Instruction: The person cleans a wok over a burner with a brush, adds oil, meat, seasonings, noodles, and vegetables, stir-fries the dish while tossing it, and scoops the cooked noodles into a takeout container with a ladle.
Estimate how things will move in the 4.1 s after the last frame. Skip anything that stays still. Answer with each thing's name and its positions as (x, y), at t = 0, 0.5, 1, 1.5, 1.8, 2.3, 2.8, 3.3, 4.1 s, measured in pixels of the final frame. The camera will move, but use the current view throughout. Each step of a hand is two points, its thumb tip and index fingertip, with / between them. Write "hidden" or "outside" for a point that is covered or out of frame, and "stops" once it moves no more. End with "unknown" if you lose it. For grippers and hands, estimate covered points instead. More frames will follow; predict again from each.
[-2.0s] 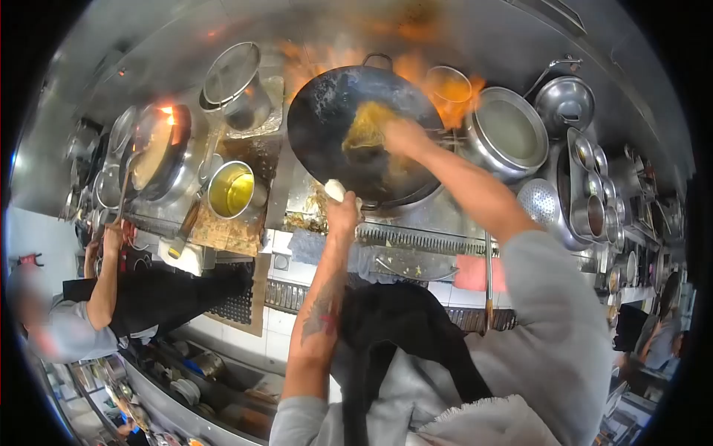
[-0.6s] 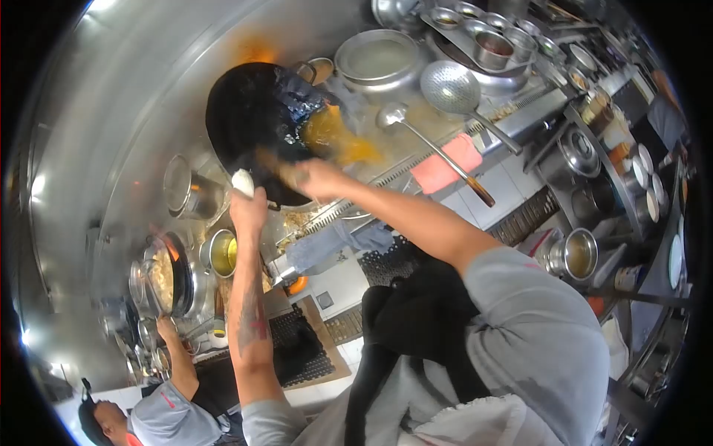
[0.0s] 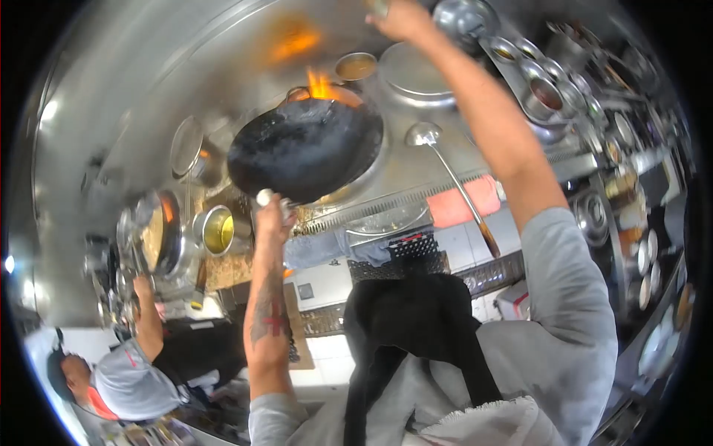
black wok: (305, 151) (288, 141) (287, 138) (275, 160) (271, 184) (288, 158) (287, 141) (290, 137) (306, 132)
bamboo wok brush: (378, 9) (321, 61) (290, 133) (289, 127) (289, 124) (302, 162) (317, 124) (315, 89) (373, 53)
small white cloth: (265, 198) (304, 186) (308, 187) (292, 224) (310, 244) stops
left hand: (277, 193)/(282, 198) (308, 180)/(313, 182) (310, 178)/(315, 180) (293, 223)/(295, 230) (312, 219)/(286, 214) (338, 179)/(332, 182) (326, 178)/(319, 183) (323, 176)/(317, 182) (333, 177)/(325, 185)
right hand: (368, 20)/(376, 6) (314, 79)/(323, 69) (297, 131)/(304, 131) (358, 36)/(353, 28) (319, 112)/(315, 105) (299, 158)/(300, 156) (318, 132)/(322, 129) (308, 117)/(314, 118) (373, 74)/(381, 72)

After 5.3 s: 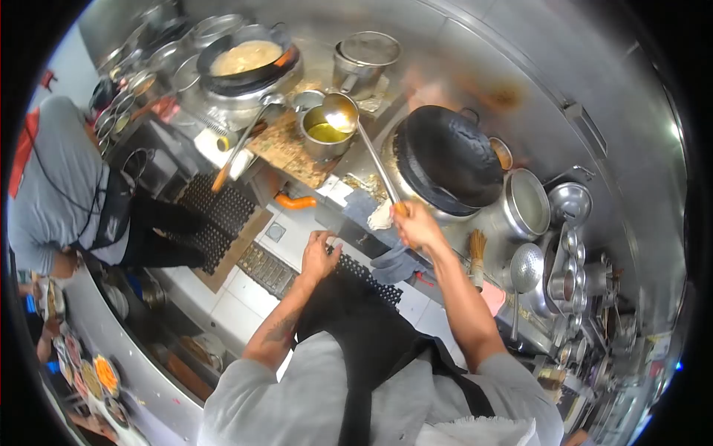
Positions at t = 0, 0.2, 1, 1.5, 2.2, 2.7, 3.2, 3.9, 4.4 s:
bamboo wok brush: (477, 259) (477, 259) (477, 259) (489, 258) (535, 258) (506, 244) (510, 251) (510, 253) (512, 269)
long steel ladle with wooden handle: (375, 162) (363, 162) (466, 193) (526, 194) (495, 253) (478, 252) (474, 252) (476, 263) (477, 260)
left hand: (339, 247)/(333, 236) (316, 265)/(308, 254) (441, 251)/(438, 260) (524, 215)/(522, 209) (510, 258)/(507, 266) (482, 257)/(483, 266) (481, 259)/(480, 264) (486, 269)/(484, 277) (490, 268)/(484, 271)
right hand: (394, 213)/(397, 219) (381, 194)/(383, 199) (472, 242)/(463, 243) (482, 272)/(490, 272) (535, 278)/(540, 270) (517, 255)/(515, 256) (514, 268)/(512, 268) (517, 270)/(516, 268) (524, 283)/(521, 284)

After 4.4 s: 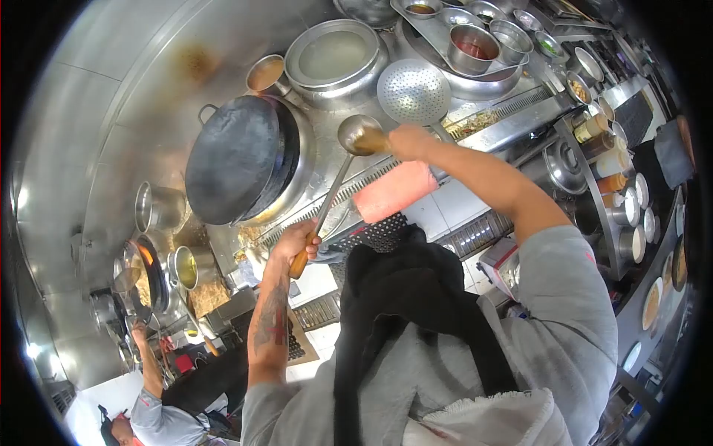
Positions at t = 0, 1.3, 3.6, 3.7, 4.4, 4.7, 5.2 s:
bamboo wok brush: (377, 142) (367, 163) (366, 169) stops
long steel ladle with wooden handle: (332, 195) (305, 195) (367, 161) (384, 167) (382, 159) stops
left hand: (317, 221)/(319, 227) (328, 264)/(327, 280) (318, 306)/(319, 307) (331, 311)/(329, 308) (588, 175)/(582, 177) (568, 42)/(561, 43) (529, 18)/(525, 17)
right hand: (400, 140)/(402, 141) (368, 196)/(376, 185) (382, 252)/(387, 234) (416, 240)/(419, 215) (533, 267)/(536, 257) (562, 230)/(563, 236) (583, 200)/(582, 206)

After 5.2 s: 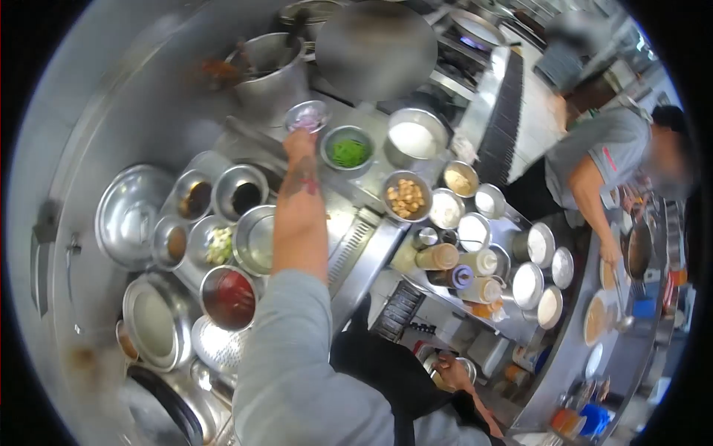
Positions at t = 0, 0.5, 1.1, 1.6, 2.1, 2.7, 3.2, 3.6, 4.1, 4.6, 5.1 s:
long steel ladle with wooden handle: (221, 390) (221, 390) (221, 390) (221, 390) (221, 390) (221, 390) hidden hidden hidden hidden (244, 400)
small steel onion bowl: (308, 117) (147, 403) outside outside outside outside outside stops
left hand: (303, 129)/(300, 126) (155, 417)/(157, 412) outside outside outside outside outside outside outside outside outside
right hand: (435, 366)/(442, 359) (413, 361)/(412, 349) (407, 390)/(410, 377) (376, 432)/(370, 425) outside outside outside outside outside outside outside/(287, 441)

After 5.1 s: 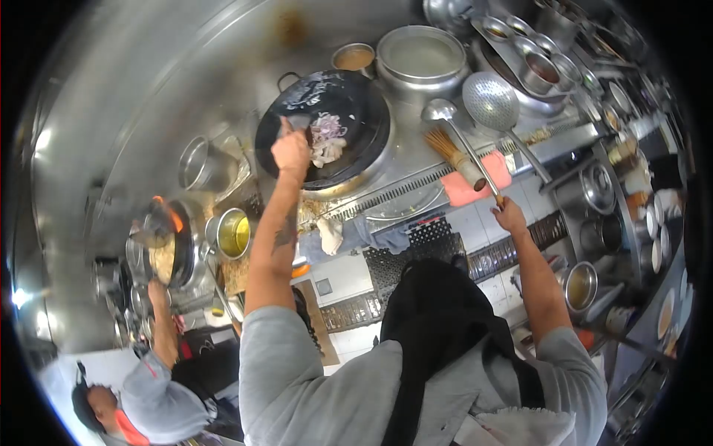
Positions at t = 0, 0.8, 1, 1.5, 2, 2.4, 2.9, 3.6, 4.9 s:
long steel ladle with wooden handle: (470, 153) (481, 174) (417, 167) (381, 395) outside outside outside outside (369, 210)
small steel meat bowl: (296, 129) (306, 186) (371, 328) outside stops
left hand: (298, 134)/(298, 133) (318, 209)/(324, 211) (367, 338)/(370, 335) outside outside outside outside outside/(480, 442) (409, 409)/(412, 407)
right hand: (494, 205)/(502, 204) (505, 232)/(490, 230) (458, 245)/(461, 252) outside outside outside outside outside (406, 356)/(398, 346)

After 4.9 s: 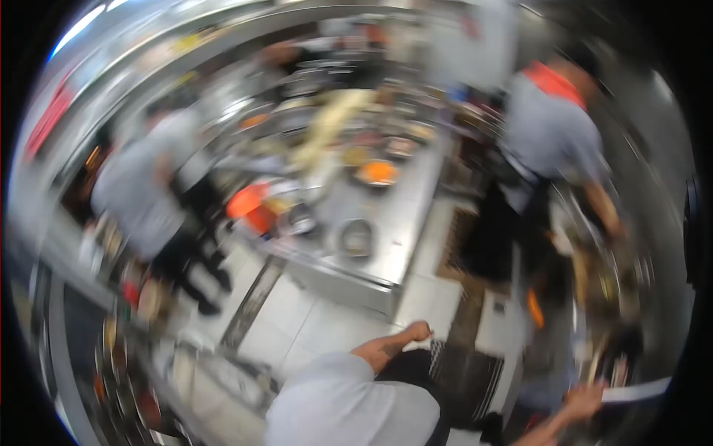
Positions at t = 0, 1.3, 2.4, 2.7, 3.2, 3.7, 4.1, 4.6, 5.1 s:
black wok: (618, 362) (618, 362) (618, 362) (618, 362) (618, 362) (620, 377) (622, 375) (629, 395) (629, 395)
long steel ladle with wooden handle: (635, 391) outside outside outside (629, 403) (626, 388) (606, 426) hidden hidden
left hand: (433, 333)/(424, 333) (580, 414)/(580, 415) (523, 430)/(531, 432) (523, 438)/(532, 432) (582, 377)/(583, 374) (620, 388)/(620, 386) (617, 390)/(616, 384) (604, 417)/(607, 415) (609, 420)/(610, 417)
right hand: (599, 387)/(599, 384) outside outside outside (604, 419)/(608, 422) (604, 413)/(607, 412) (579, 432)/(578, 432) unknown

